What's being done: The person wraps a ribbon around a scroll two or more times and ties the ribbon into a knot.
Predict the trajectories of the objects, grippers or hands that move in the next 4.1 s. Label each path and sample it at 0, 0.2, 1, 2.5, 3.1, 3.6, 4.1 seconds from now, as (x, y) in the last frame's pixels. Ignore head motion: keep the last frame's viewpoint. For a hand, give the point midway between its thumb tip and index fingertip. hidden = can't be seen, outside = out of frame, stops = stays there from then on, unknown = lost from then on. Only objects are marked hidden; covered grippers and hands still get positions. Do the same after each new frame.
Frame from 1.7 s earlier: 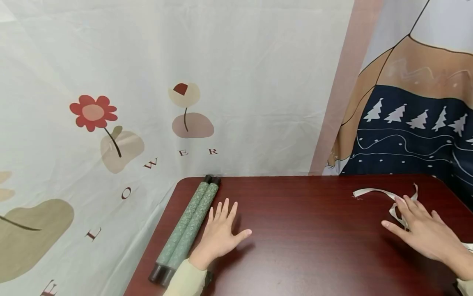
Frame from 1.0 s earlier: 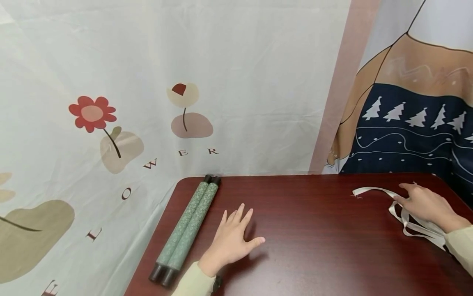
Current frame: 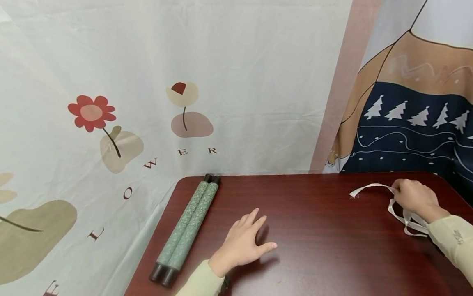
white ribbon: (404, 214) (402, 214) (352, 201) (380, 227) (344, 234) (354, 235) (370, 236)
left hand: (264, 231) (267, 229) (287, 224) (305, 244) (280, 249) (258, 248) (245, 247)
right hand: (387, 191) (383, 188) (351, 199) (323, 231) (339, 236) (354, 236) (377, 235)

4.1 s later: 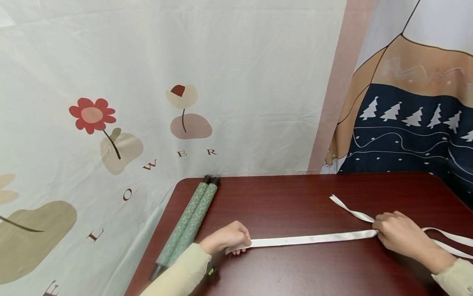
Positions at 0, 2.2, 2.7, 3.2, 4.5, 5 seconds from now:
left hand: (244, 247) (212, 246) unknown

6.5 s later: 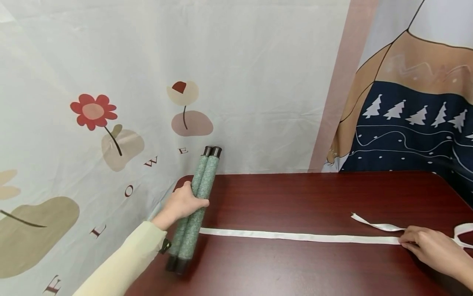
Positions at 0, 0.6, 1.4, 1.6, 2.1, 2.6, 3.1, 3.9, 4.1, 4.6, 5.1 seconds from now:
green patterned scroll: (195, 207) (229, 214) (272, 228) (280, 230) (290, 237) (295, 238) stops
left hand: (191, 193) (223, 193) (266, 213) (274, 215) (281, 218) (286, 220) (290, 221) (273, 233) (272, 237) (268, 237) (253, 232)

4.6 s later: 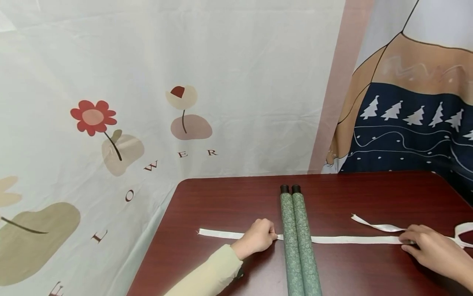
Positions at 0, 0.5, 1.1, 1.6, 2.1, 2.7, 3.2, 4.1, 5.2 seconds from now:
white ribbon: (362, 240) (357, 237) (348, 234) (347, 236) (347, 239) (341, 239) (335, 239) (323, 238) (323, 238)
left hand: (268, 239) (254, 235) (239, 229) (236, 229) (226, 227) (204, 222) (187, 225) (170, 230) (243, 227)
right hand: (397, 248) (398, 245) (394, 238) (397, 236) (405, 239) (408, 239) (410, 239) (412, 239) (360, 237)

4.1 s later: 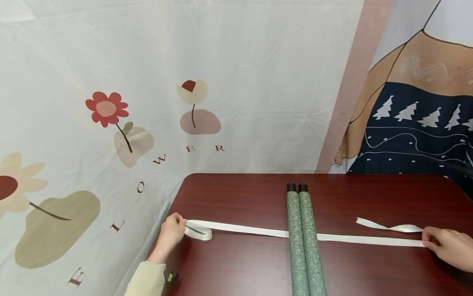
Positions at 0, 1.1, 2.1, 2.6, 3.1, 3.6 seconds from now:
left hand: (177, 223) (248, 223) (265, 239) (266, 231) (274, 223) (282, 218)
right hand: (421, 243) (367, 239) (356, 243) (352, 229) (351, 224) (346, 218)

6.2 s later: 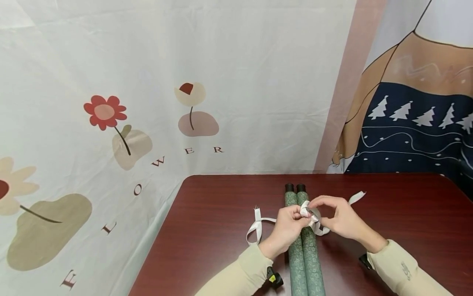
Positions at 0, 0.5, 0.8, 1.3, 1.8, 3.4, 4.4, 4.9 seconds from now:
white ribbon: (310, 217) (311, 219) (312, 219) (315, 221) (321, 221) hidden (347, 218) (347, 218)
right hand: (308, 214) (305, 220) (308, 220) (323, 226) (353, 221) (396, 207) (301, 223) (301, 219)

